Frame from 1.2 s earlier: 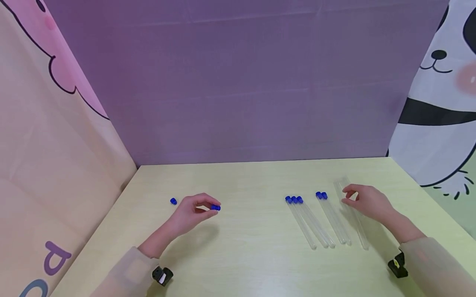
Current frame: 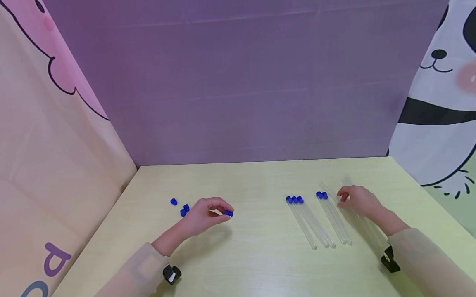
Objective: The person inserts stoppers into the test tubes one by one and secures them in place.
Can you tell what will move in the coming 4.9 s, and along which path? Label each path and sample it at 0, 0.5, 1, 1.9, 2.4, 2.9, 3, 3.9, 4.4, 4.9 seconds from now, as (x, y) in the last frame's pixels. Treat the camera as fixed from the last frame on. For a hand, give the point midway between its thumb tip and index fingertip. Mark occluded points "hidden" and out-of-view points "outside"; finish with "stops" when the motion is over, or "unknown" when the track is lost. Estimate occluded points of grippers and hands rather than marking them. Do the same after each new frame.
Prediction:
blue stopper: (228, 214) (234, 213) (241, 212) (252, 212) (254, 207) (257, 207) (258, 208) (263, 210) stops
clear test tube: (340, 200) (340, 194) (334, 189) (322, 198) (316, 206) (306, 213) (304, 215) (295, 218) (295, 215) (295, 213)
left hand: (225, 213) (231, 213) (237, 211) (246, 210) (247, 207) (250, 206) (250, 207) (255, 208) stops
right hand: (329, 201) (329, 194) (325, 191) (316, 200) (310, 209) (300, 217) (298, 218) (291, 222) (287, 218) (287, 216)

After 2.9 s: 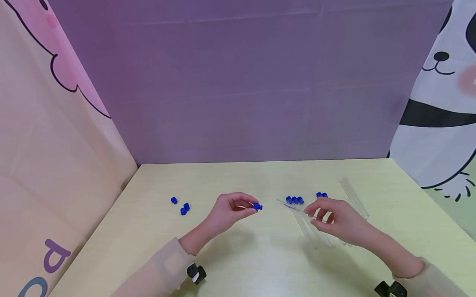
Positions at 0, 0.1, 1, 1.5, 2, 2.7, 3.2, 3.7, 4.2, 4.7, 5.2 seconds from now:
blue stopper: (257, 206) (258, 208) (263, 210) (265, 210) (264, 209) (263, 207) (263, 209) (263, 218) (260, 221) (263, 222) (269, 219)
clear test tube: (306, 214) (304, 215) (295, 218) (295, 215) (294, 213) (293, 212) (291, 213) (292, 220) (289, 225) (291, 227) (297, 225)
left hand: (250, 206) (250, 206) (255, 208) (257, 209) (256, 207) (256, 206) (256, 208) (256, 218) (254, 220) (252, 221) (247, 220)
right hand: (300, 217) (298, 219) (290, 222) (287, 218) (287, 216) (285, 215) (283, 217) (283, 223) (280, 228) (283, 229) (290, 227)

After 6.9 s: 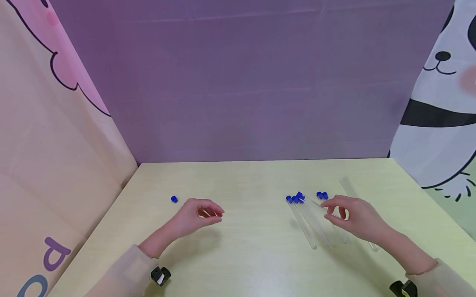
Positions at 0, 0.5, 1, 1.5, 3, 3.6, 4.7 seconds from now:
blue stopper: (300, 196) (309, 191) (322, 191) (331, 193) stops
clear test tube: (324, 210) (331, 207) (342, 210) (348, 213) (348, 219) stops
left hand: (217, 216) (207, 215) (203, 217) (196, 218) (177, 216) (177, 208) (182, 210)
right hand: (315, 211) (320, 208) (329, 208) (334, 210) (332, 207) (324, 213) (305, 216)

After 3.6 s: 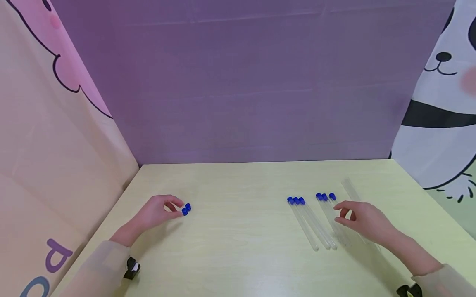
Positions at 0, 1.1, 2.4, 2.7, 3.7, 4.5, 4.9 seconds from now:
blue stopper: (184, 212) (186, 211) (192, 205) (200, 206) (229, 211) (244, 214) (251, 218)
left hand: (179, 209) (183, 211) (191, 204) (199, 204) (226, 211) (239, 212) (245, 216)
right hand: (326, 214) (306, 217) (321, 213) (327, 212) (347, 213) (349, 217) (350, 219)

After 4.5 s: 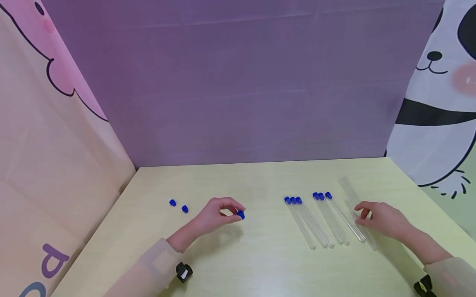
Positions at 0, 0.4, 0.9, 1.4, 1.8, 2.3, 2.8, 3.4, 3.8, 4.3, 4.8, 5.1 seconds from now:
blue stopper: (241, 214) (248, 218) (253, 216) (253, 211) (255, 205) (257, 204) (260, 207) (259, 206) (258, 208) stops
clear test tube: (361, 224) (361, 221) (357, 210) (332, 202) (313, 204) (298, 209) (290, 211) (289, 208) (286, 210) stops
left hand: (236, 213) (242, 217) (247, 216) (247, 212) (248, 204) (249, 204) (252, 205) (252, 206) (251, 209) (249, 211) stops
right hand: (346, 216) (346, 218) (344, 210) (321, 204) (304, 206) (289, 212) (283, 213) (283, 211) (280, 211) stops

